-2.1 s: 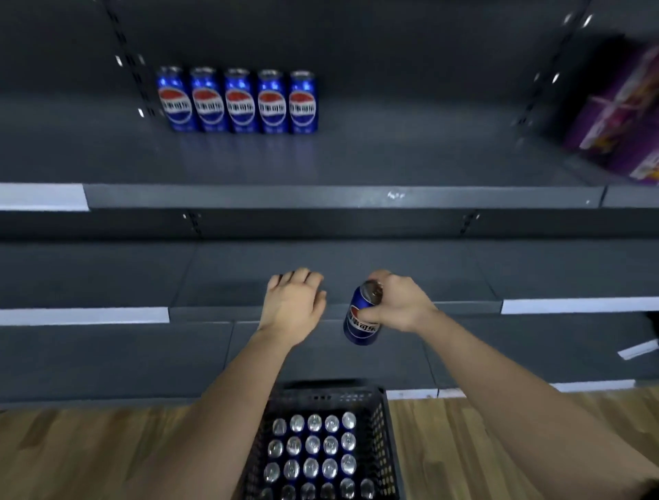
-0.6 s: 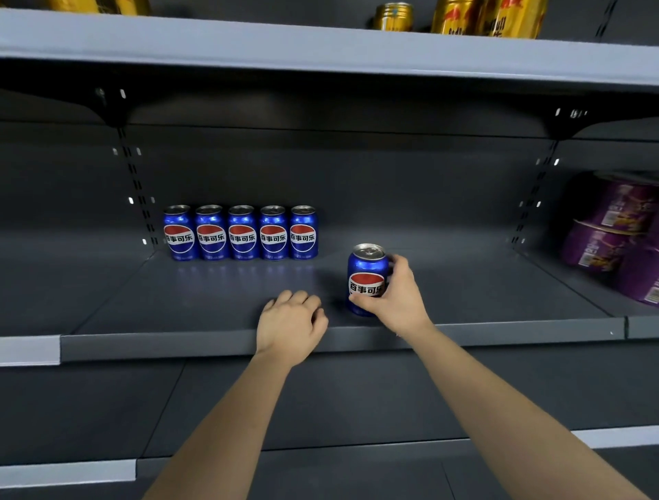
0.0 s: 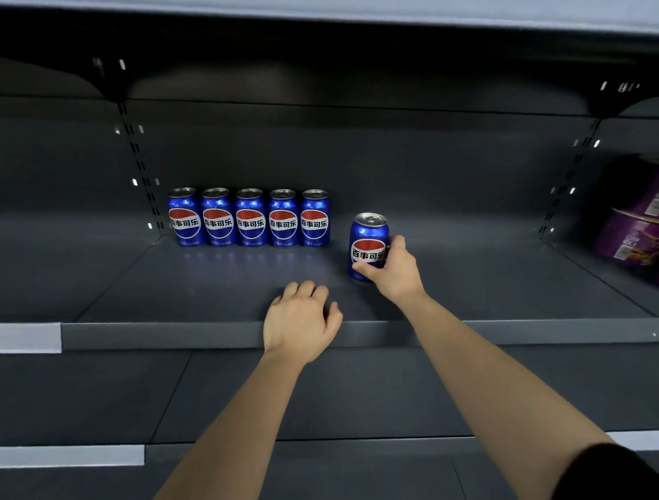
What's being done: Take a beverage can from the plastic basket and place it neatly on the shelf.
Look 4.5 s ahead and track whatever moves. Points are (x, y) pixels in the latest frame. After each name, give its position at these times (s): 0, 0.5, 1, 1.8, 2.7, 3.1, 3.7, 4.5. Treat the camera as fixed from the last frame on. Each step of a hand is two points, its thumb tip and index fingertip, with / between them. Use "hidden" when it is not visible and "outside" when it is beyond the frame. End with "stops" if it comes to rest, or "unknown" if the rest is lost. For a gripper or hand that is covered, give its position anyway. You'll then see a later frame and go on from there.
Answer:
blue Pepsi can: (369, 246) (352, 227) (347, 218) stops
left hand: (332, 302)/(323, 299) (329, 303)/(321, 299) (330, 303)/(320, 299) (334, 302)/(320, 301) outside outside outside outside
right hand: (356, 267)/(381, 246) (342, 250)/(369, 232) (342, 244)/(361, 227) (360, 275)/(364, 256) outside outside outside outside

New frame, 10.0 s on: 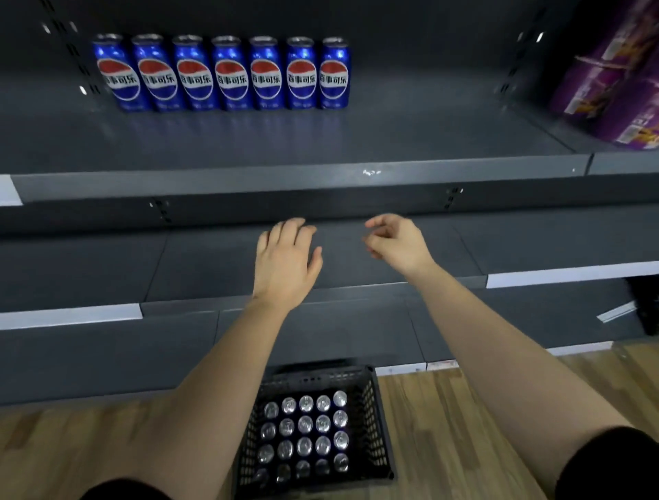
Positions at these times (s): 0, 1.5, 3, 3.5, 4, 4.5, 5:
blue Pepsi can: (340, 400) (340, 400) (345, 395) (357, 377) (388, 289) (411, 173) (419, 88)
left hand: (313, 250)/(308, 232) (312, 423)/(308, 415) (314, 419)/(309, 413) (320, 391)/(314, 384) (332, 283)/(328, 273) (333, 198)/(331, 186) (344, 148)/(337, 146)
right hand: (367, 241)/(366, 231) (339, 413)/(349, 398) (338, 403)/(348, 389) (350, 380)/(361, 365) (378, 292)/(395, 275) (400, 171)/(427, 162) (403, 78)/(431, 68)

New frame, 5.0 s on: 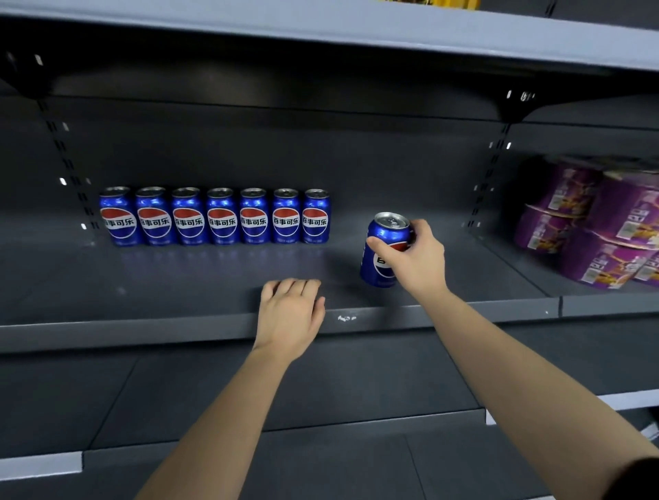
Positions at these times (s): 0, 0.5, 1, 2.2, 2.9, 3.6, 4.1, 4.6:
blue Pepsi can: (385, 249) (385, 242) (376, 235) (346, 216) stops
left hand: (317, 297)/(313, 290) (329, 286)/(321, 283) (328, 287)/(322, 286) (324, 290)/(317, 290) (321, 291)/(317, 286) (289, 476)/(285, 461) outside outside
right hand: (370, 240)/(396, 229) (372, 234)/(395, 225) (367, 256)/(386, 228) (343, 236)/(357, 219) (362, 276)/(367, 252) (364, 435)/(369, 411) outside outside

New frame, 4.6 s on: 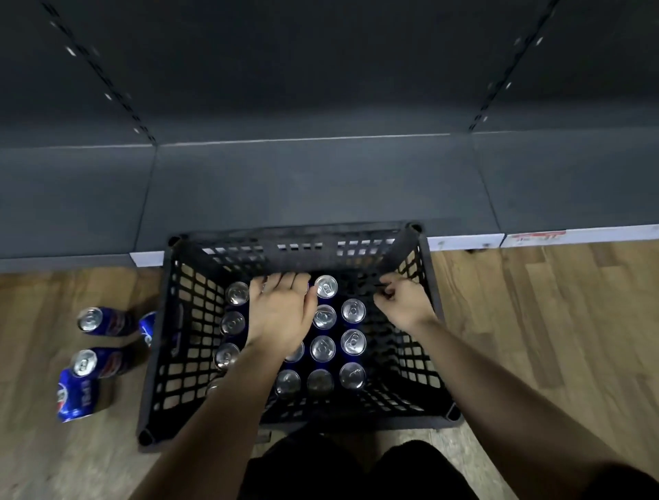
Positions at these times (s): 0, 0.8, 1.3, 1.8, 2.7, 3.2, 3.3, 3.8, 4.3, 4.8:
left hand: (311, 287)/(304, 290) (307, 303)/(300, 299) (301, 304)/(295, 301) (301, 302)/(295, 300) unknown
right hand: (376, 296)/(379, 282) (342, 330)/(359, 301) (339, 314)/(353, 289) (344, 318)/(359, 294) unknown

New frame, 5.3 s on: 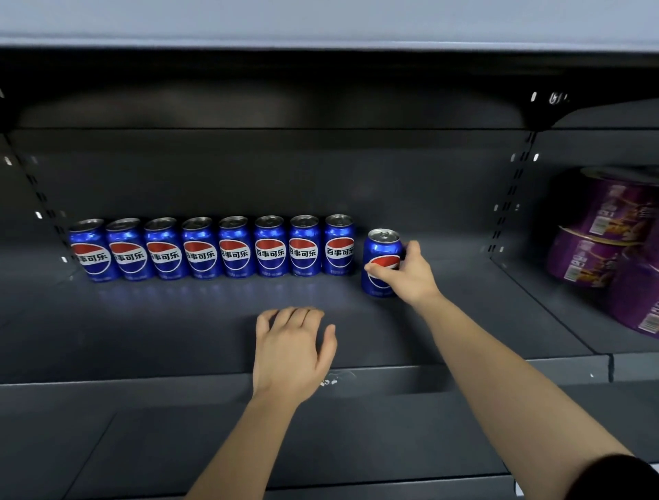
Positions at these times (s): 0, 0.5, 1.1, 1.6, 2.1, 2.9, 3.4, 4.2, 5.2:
blue Pepsi can: (381, 263) (372, 248) (372, 244) (369, 247) (369, 247) hidden hidden hidden hidden
left hand: (327, 326)/(320, 323) (326, 328)/(318, 324) (321, 329)/(315, 330) (319, 341)/(319, 334) outside outside outside outside outside
right hand: (366, 268)/(393, 254) (357, 251)/(385, 244) (359, 259)/(394, 243) (373, 285)/(372, 293) outside/(308, 499) outside outside outside outside

